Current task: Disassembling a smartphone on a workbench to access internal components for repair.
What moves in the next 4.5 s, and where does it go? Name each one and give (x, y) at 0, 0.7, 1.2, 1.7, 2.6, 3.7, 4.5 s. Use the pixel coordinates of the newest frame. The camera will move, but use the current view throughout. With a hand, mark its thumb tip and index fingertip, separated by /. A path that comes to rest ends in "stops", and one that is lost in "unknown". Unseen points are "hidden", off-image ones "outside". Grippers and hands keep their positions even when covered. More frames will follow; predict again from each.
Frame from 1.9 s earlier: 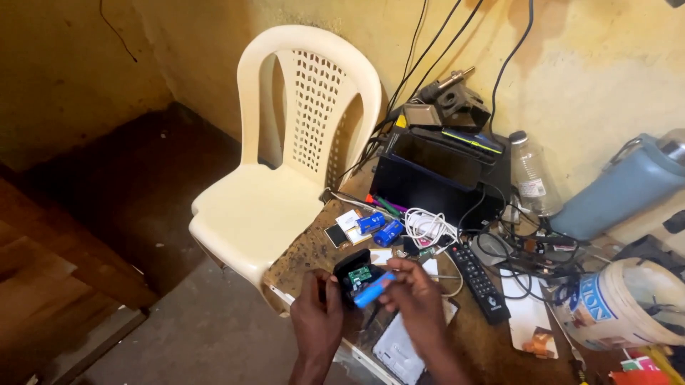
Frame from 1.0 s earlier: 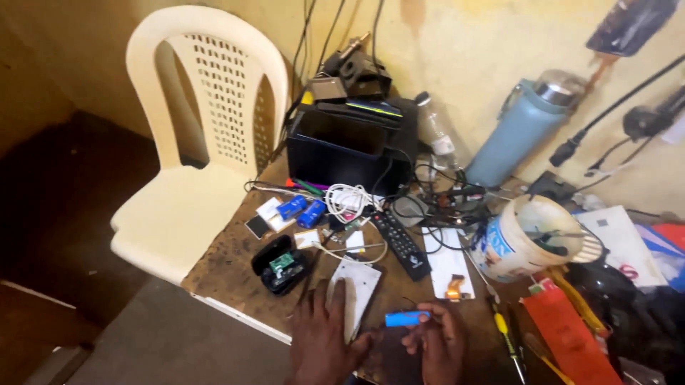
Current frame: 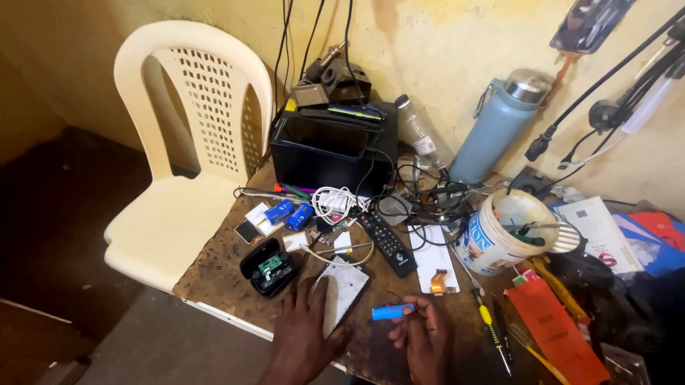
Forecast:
blue cylindrical battery: (392, 312) (392, 311) (391, 317) (408, 288) stops
silver-backed phone screen panel: (338, 294) (336, 289) (327, 302) (340, 294) (353, 310) (357, 314) (359, 314)
left hand: (348, 328)/(323, 279) (335, 306)/(333, 292) (379, 335)/(378, 315) (347, 324)/(321, 284) (319, 306)/(333, 294) (335, 308)/(337, 294) (339, 310)/(338, 297)
right hand: (409, 307)/(403, 301) (410, 307)/(403, 301) (408, 306)/(398, 299) (421, 306)/(425, 295) (373, 316)/(373, 307) (379, 309)/(376, 308) (374, 315)/(374, 323)

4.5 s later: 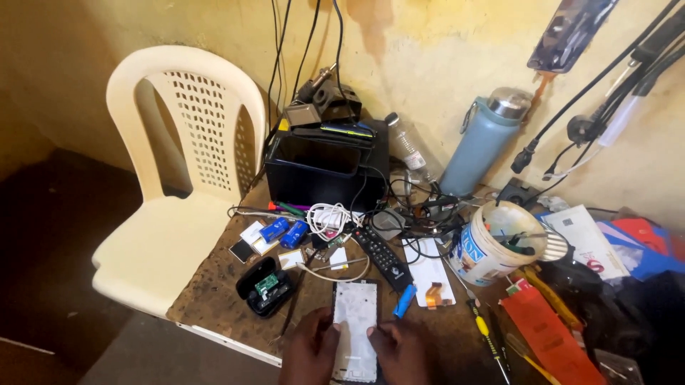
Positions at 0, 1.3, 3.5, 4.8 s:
silver-backed phone screen panel: (355, 330) (355, 327) (334, 305) (335, 307)
left hand: (335, 326)/(334, 313) (332, 331)/(335, 311) (346, 335)/(337, 300) (349, 323)/(338, 302)
right hand: (370, 330)/(371, 339) (374, 331)/(380, 336) (386, 337)/(380, 330) (373, 325)/(367, 317)

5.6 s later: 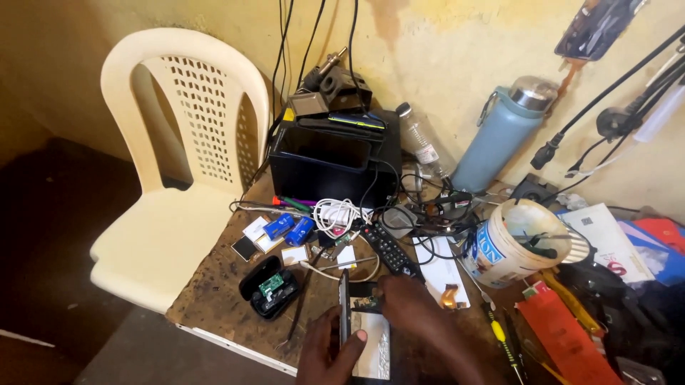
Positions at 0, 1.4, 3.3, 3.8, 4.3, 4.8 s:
right hand: (383, 298)/(377, 298) (400, 318)/(377, 295) (391, 365)/(378, 362) (363, 358)/(363, 343) (381, 346)/(373, 347) (384, 335)/(383, 311)

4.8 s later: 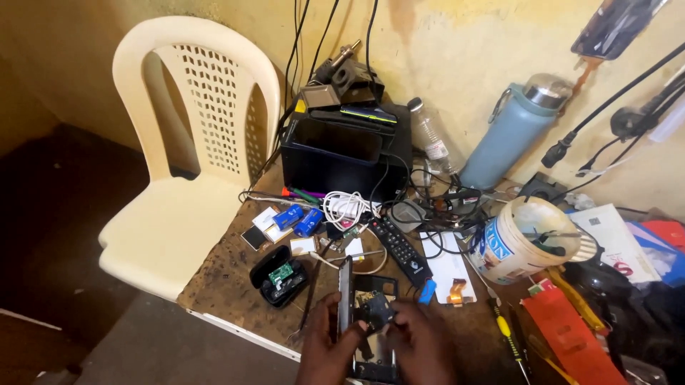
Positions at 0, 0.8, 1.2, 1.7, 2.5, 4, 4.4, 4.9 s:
black phone housing with circuit board: (375, 324) (377, 327) (379, 328) (381, 328) (382, 327) (388, 322) stops
left hand: (361, 322)/(344, 294) (363, 326)/(342, 294) (364, 327)/(343, 294) (366, 327)/(345, 293) (367, 329)/(345, 295) stops
right hand: (390, 329)/(390, 306) (390, 334)/(382, 293) (394, 367)/(378, 296) (394, 369)/(378, 295) (399, 361)/(376, 296) (399, 338)/(372, 280) (404, 331)/(373, 284) (405, 334)/(375, 289)

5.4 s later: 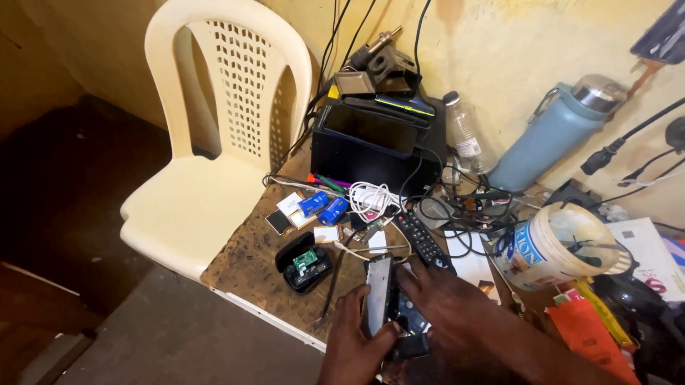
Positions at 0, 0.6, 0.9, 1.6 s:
flat beige phone battery: hidden (408, 293) (432, 302) (491, 353)
right hand: (432, 330)/(398, 269) (444, 326)/(401, 262) (461, 342)/(425, 260) (498, 376)/(505, 352)

